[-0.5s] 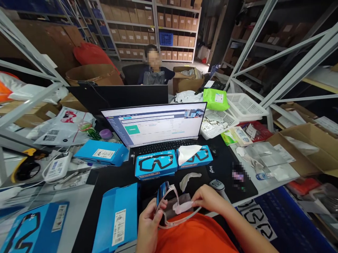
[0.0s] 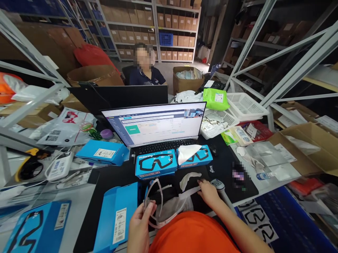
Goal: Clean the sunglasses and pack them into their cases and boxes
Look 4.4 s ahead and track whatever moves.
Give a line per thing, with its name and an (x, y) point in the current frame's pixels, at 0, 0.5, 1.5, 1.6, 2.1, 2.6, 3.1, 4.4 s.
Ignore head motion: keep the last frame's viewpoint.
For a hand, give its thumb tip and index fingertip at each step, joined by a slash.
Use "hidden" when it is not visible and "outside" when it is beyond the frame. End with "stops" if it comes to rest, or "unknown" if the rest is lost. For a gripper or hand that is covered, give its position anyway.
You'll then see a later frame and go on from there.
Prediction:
mirrored sunglasses: (152, 199) (174, 194) (170, 207) (168, 210) (168, 208) (164, 198) (171, 190) (176, 189)
light grey cleaning cloth: (187, 153) (187, 153) (187, 153) (187, 153) (186, 153) (191, 148) (194, 196) (198, 199)
left hand: (151, 200)/(151, 200) (173, 210)/(168, 220) (151, 244)/(141, 207) (155, 238)/(147, 200) (158, 218)/(162, 200) (157, 211)/(157, 194) (169, 200)/(169, 198) (180, 199)/(178, 203)
right hand: (200, 191)/(196, 182) (182, 189)/(184, 190) (189, 192)/(184, 193) (185, 195)/(180, 196) (186, 160)/(177, 152) (201, 151)/(198, 150) (198, 184)/(200, 181) (199, 182)/(194, 181)

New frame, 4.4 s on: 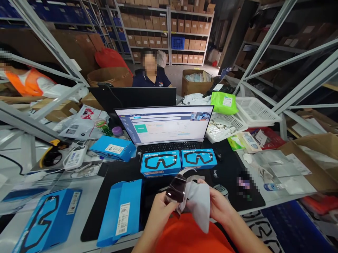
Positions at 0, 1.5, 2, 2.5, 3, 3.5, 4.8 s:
mirrored sunglasses: (178, 189) (181, 190) (185, 185) (181, 188) (180, 190) (182, 194) (181, 191)
light grey cleaning cloth: (200, 202) (195, 203) (190, 197) (183, 200) (182, 204) (183, 208) (189, 198)
left hand: (181, 199)/(179, 203) (177, 201)/(176, 184) (180, 203)/(177, 181) (174, 203)/(174, 181) (174, 204)/(170, 181) (175, 206)/(172, 184) (175, 207)/(185, 184)
right hand: (201, 185)/(197, 183) (203, 208)/(208, 200) (183, 204)/(197, 192) (180, 202)/(198, 207) (178, 206)/(197, 211) (176, 212)/(195, 216) (194, 184)/(197, 190)

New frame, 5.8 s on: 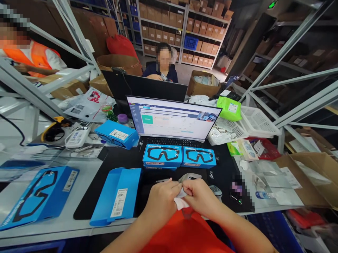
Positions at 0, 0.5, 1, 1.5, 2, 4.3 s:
mirrored sunglasses: (180, 193) (184, 193) (180, 196) (184, 200) (188, 202) (184, 194)
light grey cleaning cloth: (181, 201) (185, 203) (190, 203) (200, 199) (201, 201) (200, 176)
left hand: (178, 193)/(185, 195) (181, 193)/(188, 193) (176, 194)/(185, 193) (174, 195)/(183, 190) (174, 197)/(183, 191) (172, 193)/(174, 186)
right hand: (189, 197)/(194, 196) (192, 199)/(200, 194) (191, 204)/(203, 195) (197, 208)/(210, 189) (199, 207)/(212, 190) (209, 176)/(219, 179)

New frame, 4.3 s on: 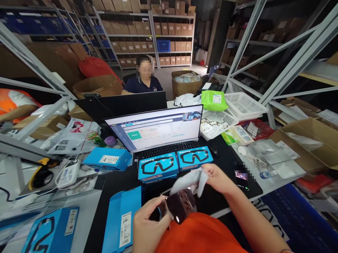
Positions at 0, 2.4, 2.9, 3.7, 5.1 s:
mirrored sunglasses: (180, 205) (172, 188) (170, 189) (177, 208) (181, 212)
light grey cleaning cloth: (191, 181) hidden (179, 192) (188, 212) (195, 210)
left hand: (167, 208)/(168, 199) (171, 201)/(171, 190) (166, 199)/(169, 188) (168, 212)/(177, 199) (166, 209)/(175, 196)

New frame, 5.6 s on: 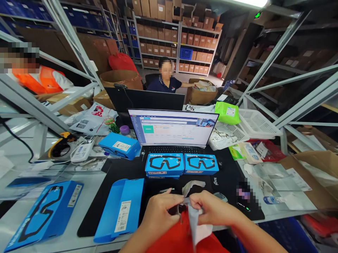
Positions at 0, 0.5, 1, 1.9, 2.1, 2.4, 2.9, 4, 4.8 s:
mirrored sunglasses: (183, 209) (196, 186) (176, 185) (183, 184) (184, 184) (186, 183) (185, 191) (181, 196) (179, 217)
light grey cleaning cloth: (196, 223) (210, 210) (201, 204) (184, 194) (185, 197) (186, 194) (191, 191) (191, 197) (193, 227)
left hand: (174, 211)/(189, 201) (170, 206)/(171, 190) (181, 198)/(179, 207) (184, 201)/(183, 206) (188, 204)/(184, 205) (186, 200)/(183, 204) (184, 205)/(182, 212) (175, 209)/(178, 212) (178, 228)/(177, 224)
right hand: (195, 222)/(201, 210) (206, 207)/(223, 207) unknown

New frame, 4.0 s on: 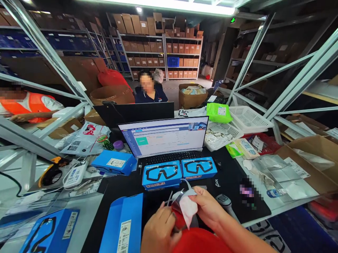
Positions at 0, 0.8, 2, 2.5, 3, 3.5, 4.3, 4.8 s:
mirrored sunglasses: (178, 207) (179, 230) (190, 226) (184, 222) (153, 202) (156, 193) (228, 176) (228, 185)
light grey cleaning cloth: (188, 207) (197, 239) (208, 230) (200, 212) (202, 161) (206, 163) stops
straight translucent protective sleeve: hidden hidden hidden hidden (192, 205) (192, 205) (196, 205) (201, 205)
left hand: (173, 223)/(177, 224) (179, 242)/(178, 238) (180, 236)/(182, 238) (171, 228)/(174, 228) (156, 217)/(155, 222) (154, 205)/(158, 203) (187, 220)/(191, 220) (189, 209)/(194, 211)
right hand: (190, 196)/(202, 197) (195, 226)/(198, 215) (206, 226)/(210, 213) (202, 210)/(208, 203) (204, 161)/(203, 147) (207, 173)/(203, 165) (239, 195)/(238, 194) (243, 201)/(243, 205)

